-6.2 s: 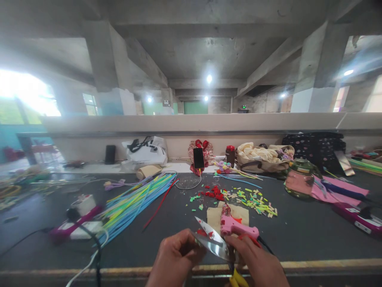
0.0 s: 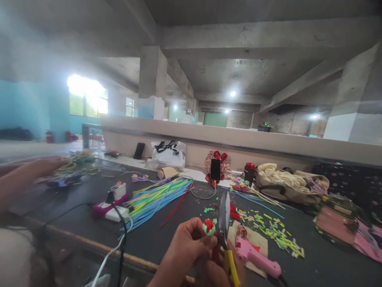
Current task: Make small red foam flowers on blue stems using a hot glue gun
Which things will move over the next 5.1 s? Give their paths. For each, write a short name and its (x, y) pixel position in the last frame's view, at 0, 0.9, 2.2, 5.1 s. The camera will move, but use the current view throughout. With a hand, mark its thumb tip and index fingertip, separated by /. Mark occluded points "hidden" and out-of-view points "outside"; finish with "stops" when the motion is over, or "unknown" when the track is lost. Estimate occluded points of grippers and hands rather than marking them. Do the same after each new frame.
red and green flower on blue stem: (209, 230) (211, 233) (218, 240) (221, 250)
left hand: (218, 238)/(205, 239) (219, 242)/(219, 228) (225, 245)/(230, 237) (226, 274)/(233, 273)
right hand: (204, 265)/(204, 235) (207, 266)/(205, 248) (213, 252)/(208, 253) unknown

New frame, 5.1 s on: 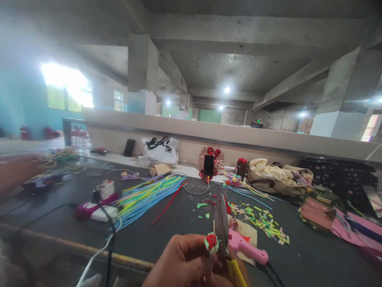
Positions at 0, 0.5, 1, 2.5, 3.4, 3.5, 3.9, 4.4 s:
scissors with red and yellow handles: hidden (242, 225) (238, 233) (226, 237) (224, 240) (224, 239) (227, 231) (235, 228)
red and green flower on blue stem: (211, 245) (209, 235) (212, 239) (211, 230) (212, 237) (212, 236) (205, 234) (213, 239)
left hand: (216, 267)/(223, 265) (208, 242)/(210, 247) (209, 246)/(215, 247) (209, 243)/(207, 236) (215, 243)/(210, 249) (215, 247)/(212, 249) (214, 242)/(204, 250) (221, 246)/(210, 253)

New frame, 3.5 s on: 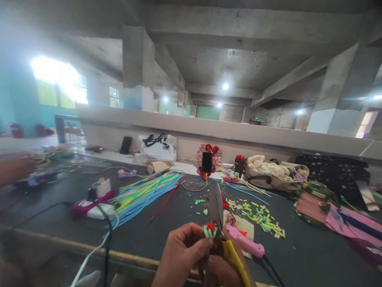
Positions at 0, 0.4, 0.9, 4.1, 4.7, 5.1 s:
scissors with red and yellow handles: (221, 234) (225, 226) (230, 224) hidden (294, 229) (294, 229)
red and green flower on blue stem: (209, 232) (203, 230) (210, 234) (183, 213) (194, 206) (197, 208)
left hand: (213, 242)/(209, 244) (211, 238)/(202, 245) (218, 242)/(207, 249) (185, 216)/(187, 226) (197, 209)/(201, 209) (197, 215)/(207, 214)
right hand: (208, 264)/(203, 243) (213, 249)/(209, 229) (214, 241)/(217, 211) unknown

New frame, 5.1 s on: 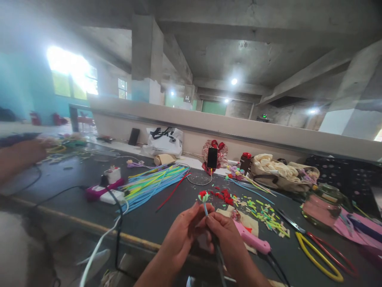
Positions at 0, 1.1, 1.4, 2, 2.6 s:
red and green flower on blue stem: (204, 201) (198, 205) (205, 201) (210, 192) (231, 176)
left hand: (205, 207)/(214, 207) (207, 214)/(206, 216) (214, 210)/(214, 214) (220, 202)/(221, 207) (223, 192)/(223, 195)

